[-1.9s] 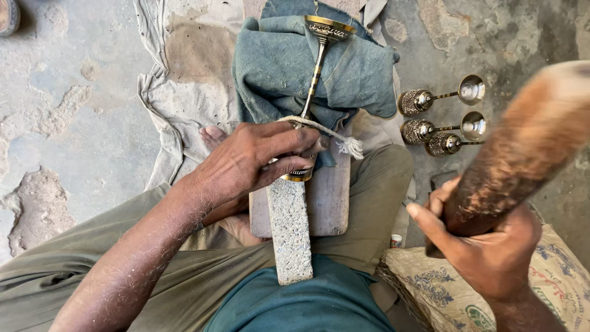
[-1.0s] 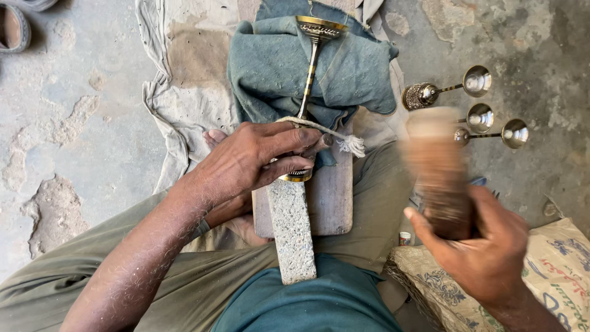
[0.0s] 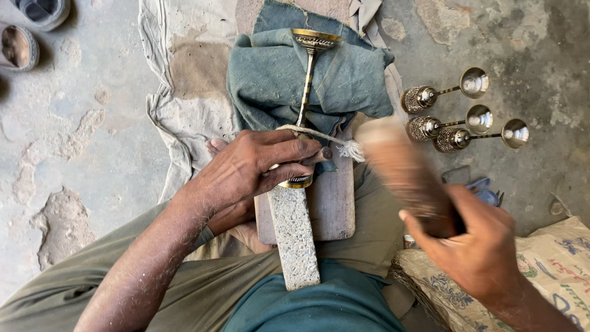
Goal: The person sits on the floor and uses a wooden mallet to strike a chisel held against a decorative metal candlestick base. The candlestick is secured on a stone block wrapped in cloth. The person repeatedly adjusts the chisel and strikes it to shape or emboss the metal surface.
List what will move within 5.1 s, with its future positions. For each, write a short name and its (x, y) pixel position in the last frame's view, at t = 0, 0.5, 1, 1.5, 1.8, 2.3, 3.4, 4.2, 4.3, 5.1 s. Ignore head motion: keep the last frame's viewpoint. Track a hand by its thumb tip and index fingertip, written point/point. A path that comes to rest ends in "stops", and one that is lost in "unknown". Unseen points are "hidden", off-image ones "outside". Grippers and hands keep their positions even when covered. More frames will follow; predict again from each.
wooden mallet stick: (408, 178) (417, 178) (518, 182) (424, 210) (415, 154) (379, 165) (412, 160) (426, 154) (373, 159) (498, 140)
small metal chisel: (314, 158) (316, 161) (317, 160) (295, 134) (320, 143) (326, 147) (326, 146) (322, 146) (321, 146) (294, 133)
left hand: (290, 186)/(310, 163) (301, 180)/(314, 156) (297, 178)/(316, 151) (297, 159)/(296, 130) (312, 163)/(324, 137) (315, 165)/(333, 136) (309, 166)/(329, 137) (310, 164)/(328, 134) (312, 164)/(329, 135) (296, 155)/(287, 138)
right hand: (411, 221)/(432, 206) (411, 215)/(439, 199) (424, 205)/(440, 195) (335, 208)/(349, 194) (359, 203)/(372, 190) (378, 195)/(390, 178) (379, 200)/(390, 181) (385, 194)/(396, 176) (386, 192)/(396, 177) (418, 173)/(435, 161)

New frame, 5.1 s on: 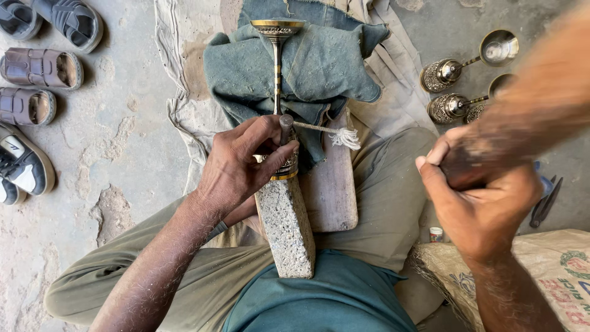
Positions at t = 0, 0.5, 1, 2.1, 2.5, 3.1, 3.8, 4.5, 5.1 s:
wooden mallet stick: (525, 111) (479, 166) (469, 108) (501, 159) (436, 167) (437, 185) (425, 176) (401, 169) (454, 167)
small metal chisel: (285, 130) (281, 134) (287, 143) (288, 152) (311, 165) (317, 158) (320, 154) stops
left hand: (290, 152)/(278, 136) (285, 157)/(275, 136) (288, 160)/(287, 136) (279, 171)/(289, 146) (297, 179)/(316, 153) (304, 172)/(326, 145) (308, 170)/(325, 145) (307, 172)/(326, 148) (305, 174)/(332, 147)
right hand: (425, 161)/(442, 145) (366, 172)/(388, 154) (406, 167)/(415, 149) (403, 185)/(419, 172) (400, 199)/(413, 181) (395, 207)/(410, 196) (398, 210)/(407, 196) (404, 204)/(416, 185) (406, 200)/(419, 181)

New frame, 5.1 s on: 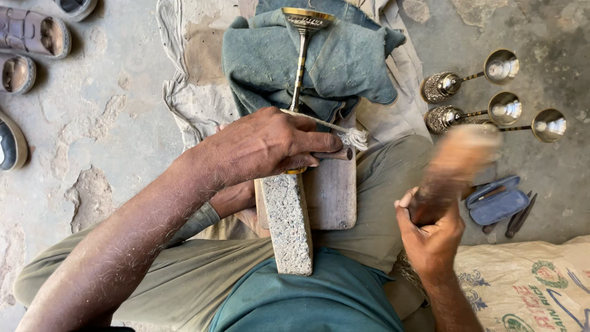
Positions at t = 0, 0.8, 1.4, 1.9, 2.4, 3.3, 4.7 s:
wooden mallet stick: (450, 175) (433, 164) (393, 167) (408, 195) (408, 195) (409, 195) (405, 151)
small metal chisel: (333, 154) (334, 142) (333, 142) (215, 145) (217, 145) (221, 147) (332, 131)
left hand: (313, 169)/(343, 144) (317, 156)/(337, 131) (323, 153)/(341, 133) (236, 165)/(227, 152) (294, 176)/(263, 134) (226, 155)/(229, 135) (326, 149)/(349, 116)
right hand: (402, 204)/(416, 187) (403, 195)/(420, 180) (403, 203)/(408, 191) (386, 207)/(398, 202) (387, 204)/(397, 202) (386, 206)/(396, 202) (420, 192)/(431, 165)

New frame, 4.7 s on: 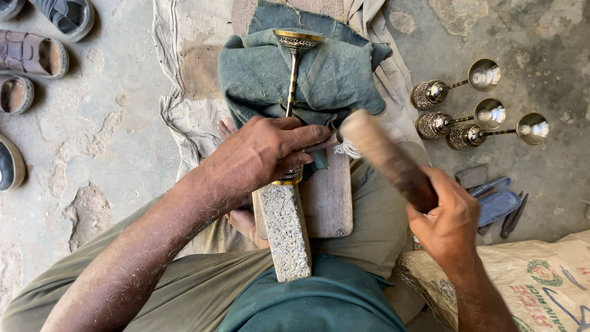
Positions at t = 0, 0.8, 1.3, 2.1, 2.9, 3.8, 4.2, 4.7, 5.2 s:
wooden mallet stick: (389, 160) (464, 112) (410, 99) (426, 125) (405, 145) (368, 102) (388, 107) (431, 142) (516, 156)
small metal chisel: (319, 144) (319, 143) (317, 144) (313, 142) (313, 144) (276, 146) (278, 147) (317, 145) (323, 144)
left hand: (314, 161)/(335, 129) (312, 161)/(330, 127) (312, 162)/(328, 128) (307, 162)/(322, 126) (305, 163)/(320, 129) (291, 160)/(276, 148) (295, 162)/(283, 139) (310, 165)/(327, 127) (313, 166)/(327, 133)
right hand: (404, 199)/(413, 173) (409, 174)/(422, 161) (392, 164)/(407, 137) (414, 183)/(427, 155) (431, 190)/(443, 162) (427, 150)/(417, 113) (445, 161)/(445, 125) (414, 201)/(435, 172) (429, 189)/(446, 183)

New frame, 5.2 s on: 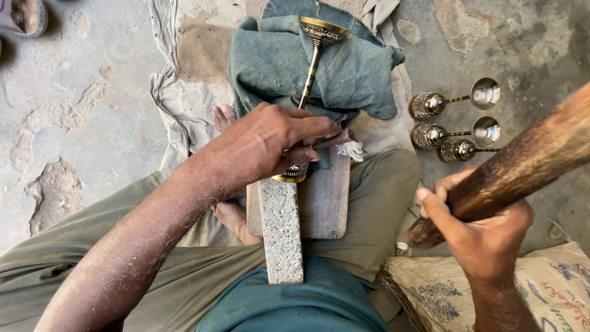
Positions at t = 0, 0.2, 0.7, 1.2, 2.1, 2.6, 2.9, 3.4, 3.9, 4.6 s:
wooden mallet stick: (507, 171) (464, 155) (396, 214) (383, 216) (390, 217) (497, 154) (440, 116) (480, 67) (506, 34) (421, 103)
small metal chisel: (330, 141) (330, 143) (256, 132) (251, 132) (243, 130) (304, 122) (304, 117) (304, 117) (302, 114) (293, 115)
left hand: (318, 163)/(335, 131) (318, 161)/(338, 130) (262, 155)/(260, 137) (305, 179)/(264, 133) (259, 157)/(252, 124) (301, 149)/(311, 106) (301, 148)/(311, 102) (303, 147)/(309, 103) (301, 146)/(306, 102) (297, 143)/(299, 97)
right hand: (424, 195)/(440, 191) (408, 204)/(429, 193) (373, 224)/(380, 214) (364, 220)/(373, 214) (370, 222)/(379, 211) (418, 219)/(440, 194) (476, 173)/(482, 129) (461, 155)/(479, 120) (465, 144)/(489, 103) (487, 159)/(477, 111)

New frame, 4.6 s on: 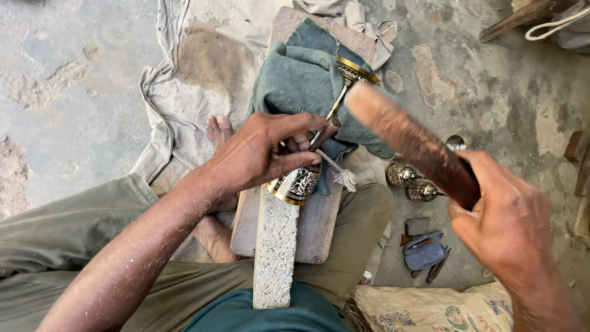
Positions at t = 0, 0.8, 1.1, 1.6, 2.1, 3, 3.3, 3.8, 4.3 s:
wooden mallet stick: (415, 146) (527, 140) (475, 99) (409, 132) (496, 137) (410, 167) (412, 163) (413, 160) (401, 163)
small metal chisel: (324, 135) (316, 130) (312, 129) (316, 135) (324, 146) (331, 149) (328, 148) (327, 147) (322, 149)
left hand: (320, 161)/(334, 120) (315, 157)/(314, 130) (314, 159)/(305, 137) (314, 160)/(317, 129) (320, 168)/(332, 134) (324, 172)/(336, 135) (324, 167)/(337, 132) (324, 168)/(337, 131) (320, 168)/(332, 134)
right hand: (459, 200)/(458, 161) (452, 191)/(471, 167) (452, 172)/(478, 145) (442, 186)/(447, 153) (442, 210)/(459, 181) (449, 213)/(449, 187) (452, 215)/(452, 188) (455, 208)/(456, 177) (447, 201)/(442, 178)

